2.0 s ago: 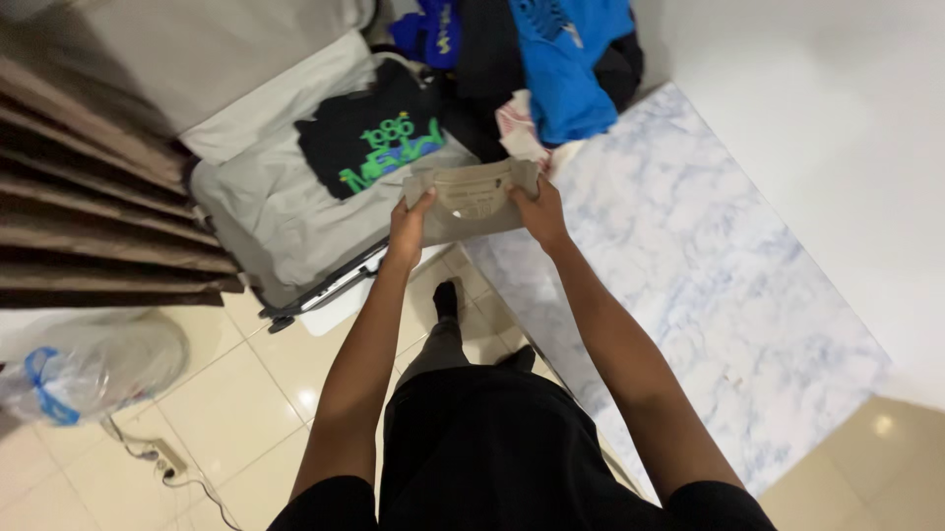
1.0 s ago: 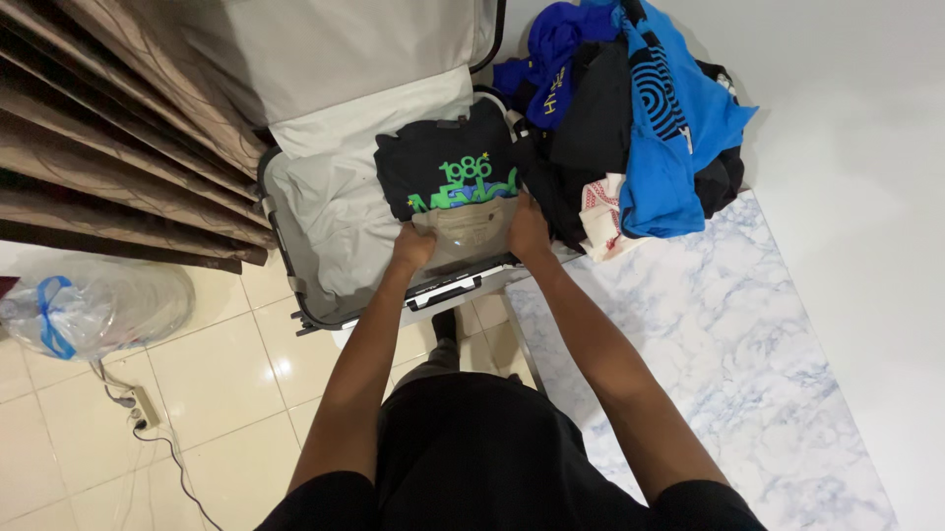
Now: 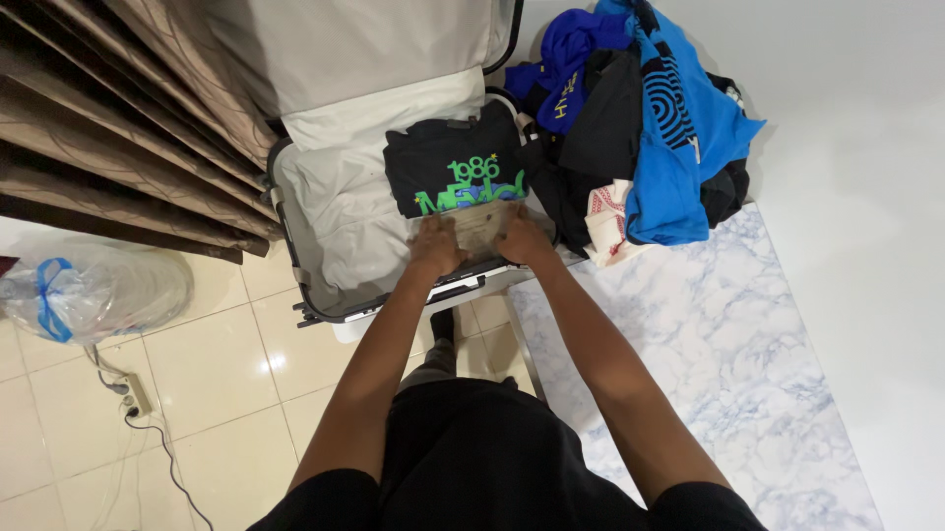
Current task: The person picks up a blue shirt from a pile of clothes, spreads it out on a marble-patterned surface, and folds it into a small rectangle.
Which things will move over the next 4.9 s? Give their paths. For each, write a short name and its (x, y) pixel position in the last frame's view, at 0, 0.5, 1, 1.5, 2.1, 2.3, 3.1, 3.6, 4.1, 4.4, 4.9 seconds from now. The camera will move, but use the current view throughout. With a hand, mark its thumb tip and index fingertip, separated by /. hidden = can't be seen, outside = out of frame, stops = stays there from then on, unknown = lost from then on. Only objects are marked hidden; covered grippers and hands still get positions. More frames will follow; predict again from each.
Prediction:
folded beige T-shirt: (478, 232) (468, 231) (457, 180) stops
bright blue T-shirt with black print: (681, 130) (681, 130) (681, 130) (692, 72) (691, 69) (692, 71) (649, 115) (654, 137) (670, 229) (679, 281) (681, 329)
left hand: (471, 257)/(451, 219) (432, 233)/(406, 227) (511, 194)/(482, 158) (629, 176)/(623, 163) (632, 196)/(635, 176) (634, 231)/(633, 216) (635, 85)/(651, 97) (674, 199)/(680, 188) (702, 211)/(688, 219) (720, 259)/(705, 265) (696, 310)/(701, 290)
right hand: (498, 239)/(515, 202) (507, 233)/(524, 207) (581, 189)/(611, 163) (638, 202)/(685, 175) (667, 174)/(715, 155) (648, 169)/(713, 148) (638, 213)/(632, 221) (707, 194)/(687, 188) (735, 255)/(727, 252) (779, 308)/(774, 307) (748, 365)/(725, 360)

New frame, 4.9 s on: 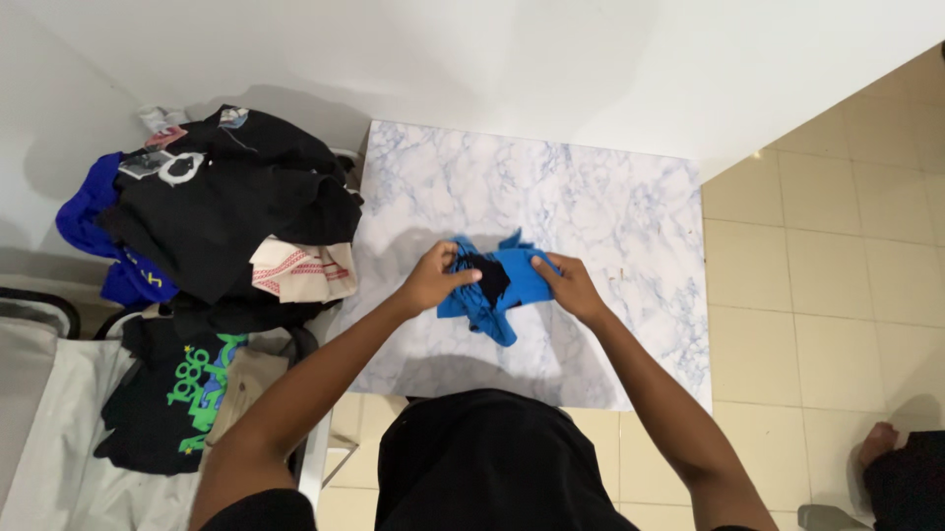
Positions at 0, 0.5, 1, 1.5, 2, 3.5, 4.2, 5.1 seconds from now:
bright blue T-shirt with black print: (493, 285) (516, 278) (503, 299) (505, 299) (549, 243) (520, 234) (517, 221) (499, 233)
left hand: (475, 274)/(465, 258) (502, 283)/(486, 250) (503, 290)/(516, 279) (506, 286)/(500, 275) (462, 221)/(476, 201) (527, 254)/(521, 208) (483, 197)/(491, 179) (488, 198)/(485, 184)
right hand: (535, 260)/(527, 270) (544, 261)/(541, 254) (506, 303)/(521, 287) (542, 289)/(549, 279) (625, 207)/(631, 197) (541, 225)/(534, 216) (577, 214)/(580, 211) (560, 224)/(565, 225)

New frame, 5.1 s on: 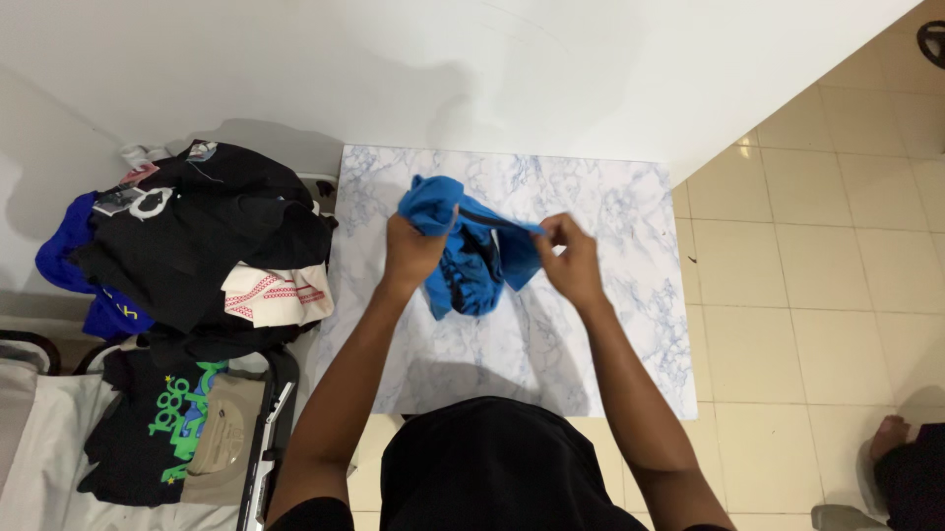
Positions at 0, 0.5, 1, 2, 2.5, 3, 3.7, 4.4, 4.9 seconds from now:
bright blue T-shirt with black print: (468, 248) (485, 273) (492, 246) (515, 238) (493, 262) (489, 221) (494, 285) (506, 179) (470, 259)
left hand: (454, 214)/(451, 200) (497, 253)/(495, 243) (493, 256)/(481, 239) (471, 227)/(456, 183) (486, 256)/(478, 221) (446, 201)/(430, 169) (491, 254)/(493, 241) (447, 186)/(440, 175) (495, 302)/(488, 262)
right hand: (531, 234)/(536, 235) (495, 241)/(499, 224) (541, 225)/(537, 215) (570, 208)/(561, 193) (514, 243)/(519, 225) (571, 204)/(562, 187) (505, 251)/(506, 237) (568, 204)/(576, 187) (509, 301)/(502, 289)

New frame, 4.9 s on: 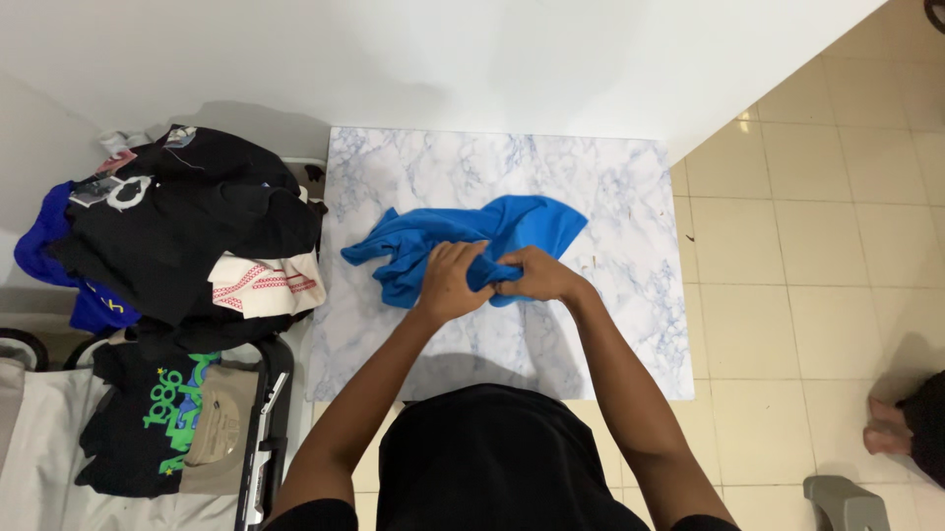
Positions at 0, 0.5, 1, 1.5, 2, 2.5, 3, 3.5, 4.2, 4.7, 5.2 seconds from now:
bright blue T-shirt with black print: (465, 243) (491, 243) (470, 250) (481, 252) (500, 162) (497, 195) (494, 204) (497, 229) (486, 243) (469, 251) (457, 245)
left hand: (492, 287)/(484, 246) (402, 232)/(397, 201) (459, 245)/(471, 229) (456, 251)/(485, 222) (433, 138)/(443, 92) (436, 262)/(452, 231) (432, 294)/(438, 290) (471, 294)/(467, 259) (463, 307)/(433, 278) (431, 317)/(412, 249) (506, 291)/(486, 256)
right hand: (506, 286)/(499, 274) (560, 226)/(557, 220) (481, 280)/(492, 224) (495, 236)/(490, 217) (552, 122)/(552, 91) (516, 264)/(506, 244) (553, 257)/(557, 242) (522, 300)/(523, 277) (485, 288)/(497, 260) (475, 275)/(483, 246) (524, 271)/(550, 246)

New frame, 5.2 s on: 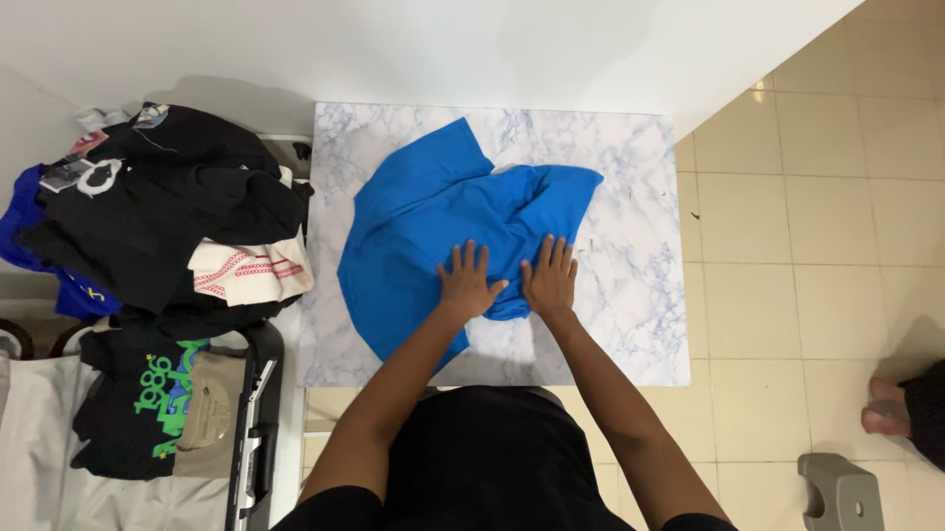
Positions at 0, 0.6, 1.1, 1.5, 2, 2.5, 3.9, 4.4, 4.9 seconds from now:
bright blue T-shirt with black print: (455, 236) (453, 239) (455, 237) (456, 235) (461, 239) (475, 241) (521, 241) (517, 250) (512, 253)
left hand: (504, 285)/(484, 247) (524, 314)/(514, 280) (515, 250)/(511, 247) (514, 251)/(511, 253) (531, 280)/(519, 255) (538, 281)/(510, 263) (470, 325)/(442, 257) (456, 341)/(413, 270) (456, 310)/(424, 252)
right hand: (523, 263)/(551, 237) (548, 266)/(566, 259) (522, 283)/(533, 279) (528, 261)/(560, 239) (549, 290)/(556, 268) (572, 310)/(581, 311) (518, 277)/(546, 239) (466, 323)/(498, 260) (459, 319)/(476, 254)

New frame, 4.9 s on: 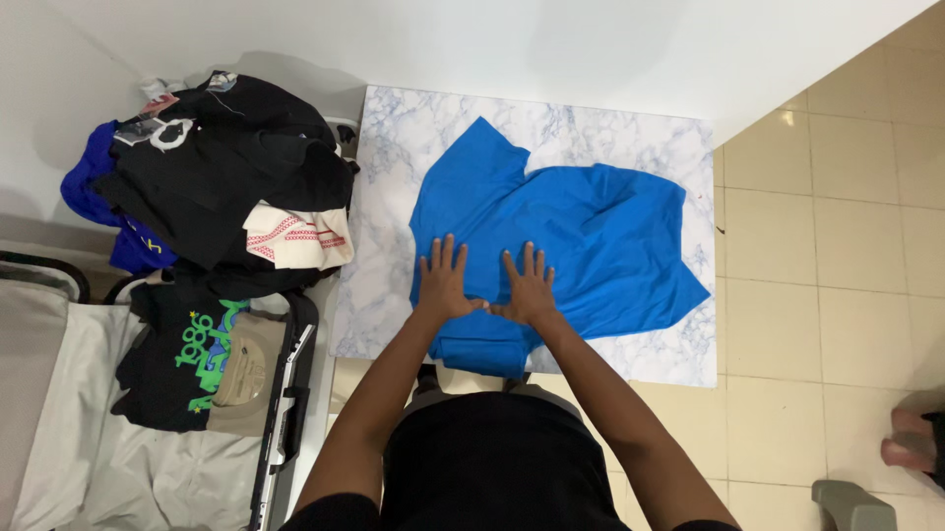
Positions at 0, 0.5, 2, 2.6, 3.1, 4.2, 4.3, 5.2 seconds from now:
bright blue T-shirt with black print: (543, 251) (539, 245) (520, 223) (517, 229) (514, 234) (510, 239) (510, 240) (527, 248)
left hand: (484, 304)/(457, 245) (477, 248)/(445, 223) (481, 241)/(458, 210) (478, 250)/(456, 223) (523, 282)/(506, 248) (653, 326)/(646, 311) (652, 323)/(645, 313) (620, 267)/(603, 219)
right hand: (487, 312)/(507, 250) (479, 295)/(500, 238) (479, 254)/(501, 217) (513, 275)/(536, 242) (587, 279)/(614, 253) (642, 227)/(640, 238) (646, 223)/(642, 235) (646, 217)/(671, 201)

